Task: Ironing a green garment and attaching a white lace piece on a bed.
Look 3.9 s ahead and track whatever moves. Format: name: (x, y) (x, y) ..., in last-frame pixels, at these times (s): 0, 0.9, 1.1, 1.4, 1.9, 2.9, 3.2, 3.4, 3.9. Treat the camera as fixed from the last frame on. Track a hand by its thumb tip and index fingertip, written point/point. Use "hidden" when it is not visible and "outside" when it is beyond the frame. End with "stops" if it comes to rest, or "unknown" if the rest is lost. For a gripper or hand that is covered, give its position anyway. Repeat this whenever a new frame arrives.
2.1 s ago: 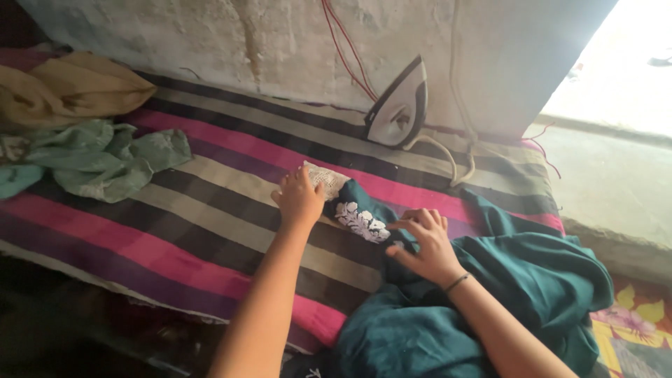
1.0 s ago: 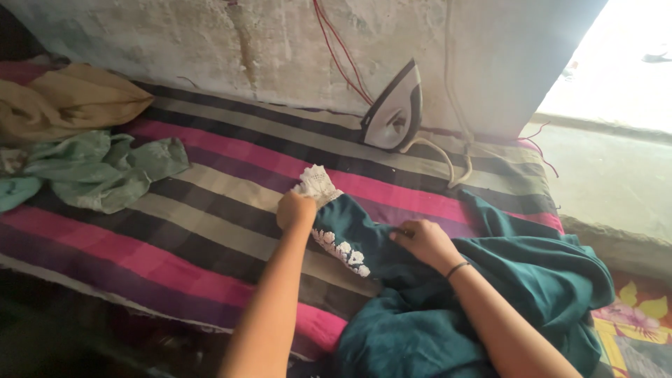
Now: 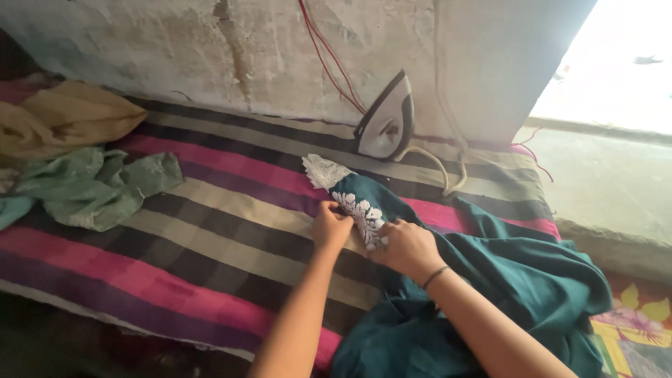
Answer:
dark green garment with white lace cuffs: (478, 289) (480, 289) (478, 287) (474, 286) (488, 294) (455, 295) (462, 301) (458, 296) (480, 318)
white and black electric iron: (386, 124) (386, 124) (386, 124) (386, 124) (386, 124) (391, 131) (388, 143) (382, 147) (417, 214)
left hand: (348, 218)/(335, 206) (317, 219)/(311, 192) (320, 217)/(314, 186) (319, 210)/(303, 177) (317, 211)/(317, 195) (345, 234)/(333, 211) (346, 234)/(333, 211) (346, 232)/(333, 209) (321, 220)/(308, 202)
right hand: (368, 254)/(383, 237) (344, 202)/(342, 191) (340, 201)/(333, 188) (342, 206)/(340, 174) (338, 267)/(338, 230) (391, 158)/(426, 141) (398, 165)/(419, 146) (390, 167)/(408, 144) (417, 197)/(402, 161)

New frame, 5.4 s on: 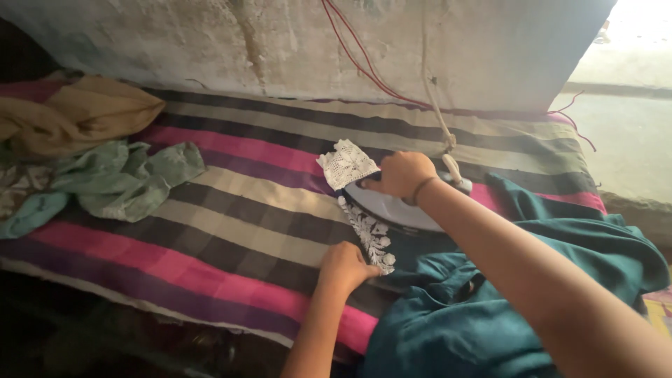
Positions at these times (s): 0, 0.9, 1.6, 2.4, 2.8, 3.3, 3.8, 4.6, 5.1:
dark green garment with white lace cuffs: (483, 294) (501, 301) (501, 301) (486, 289) (486, 284) (494, 281) (495, 295) (516, 287) (498, 281)
white and black electric iron: (401, 203) (426, 258) (425, 262) (423, 224) (413, 212) (418, 213) (416, 204) (377, 191) (386, 190)
left hand: (379, 272)/(359, 269) (324, 234)/(320, 224) (327, 239)/(320, 225) (355, 221)/(341, 196) (349, 218)/(334, 192) (345, 186)/(331, 175) (346, 197)/(332, 172) (333, 217)/(318, 192) (344, 210)/(324, 190)
right hand: (364, 192)/(395, 186) (394, 259)/(409, 236) (407, 270)/(414, 243) (385, 218)/(410, 200) (378, 209)/(405, 194) (380, 214)/(408, 204) (378, 199)/(404, 180) (358, 183)/(359, 164) (367, 177)/(367, 159)

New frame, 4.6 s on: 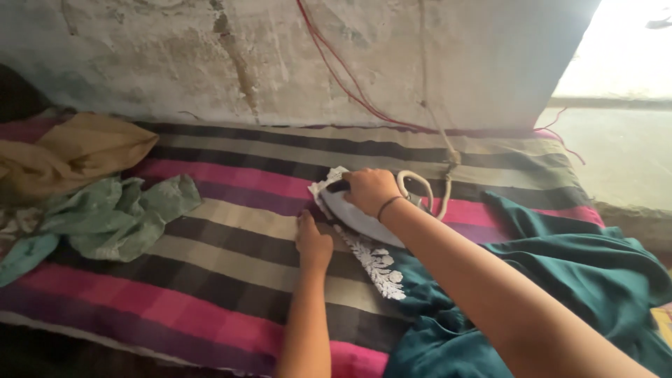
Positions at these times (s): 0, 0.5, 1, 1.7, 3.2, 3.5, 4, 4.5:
dark green garment with white lace cuffs: (504, 299) (486, 294) (492, 288) (503, 297) (482, 296) (489, 299) (492, 316) (476, 293)
white and black electric iron: (362, 210) (371, 209) (370, 198) (366, 210) (388, 229) (406, 242) (398, 244) (416, 189)
left hand: (322, 235)/(306, 211) (333, 228)/(312, 209) (351, 242)/(326, 211) (330, 229)/(317, 210) (334, 240)/(320, 215) (338, 245)/(321, 219) (338, 250)/(325, 225) (343, 241)/(327, 230)
right hand: (344, 201)/(344, 183) (352, 196)/(352, 177) (355, 183)/(357, 169) (353, 205)/(347, 182) (374, 225)/(365, 200) (387, 233)/(380, 207) (382, 235)/(376, 210) (415, 188)/(425, 162)

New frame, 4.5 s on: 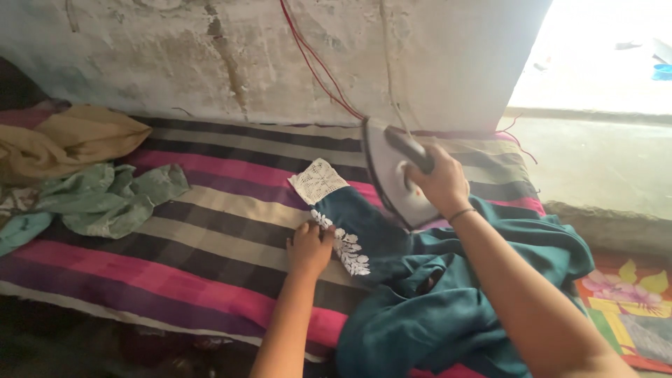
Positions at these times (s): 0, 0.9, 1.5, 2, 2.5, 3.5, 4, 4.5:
dark green garment with white lace cuffs: (457, 278) (471, 277) (470, 268) (467, 269) (455, 275) (459, 261) (456, 256) (450, 250)
white and black electric iron: (399, 175) (423, 169) stops
left hand: (333, 232)/(318, 222) (343, 229)/(338, 232) (341, 239)/(334, 247) (357, 270)/(353, 265) (353, 297)/(349, 285) (267, 268)/(262, 249) (235, 241)/(208, 247) (228, 248)/(191, 259)
right hand: (400, 178)/(410, 154) (393, 224)/(421, 202) (364, 196)/(362, 194) (374, 277)/(366, 260) (426, 193)/(417, 196) (343, 274)/(327, 251) (321, 221)/(320, 204) (339, 201)/(349, 188)

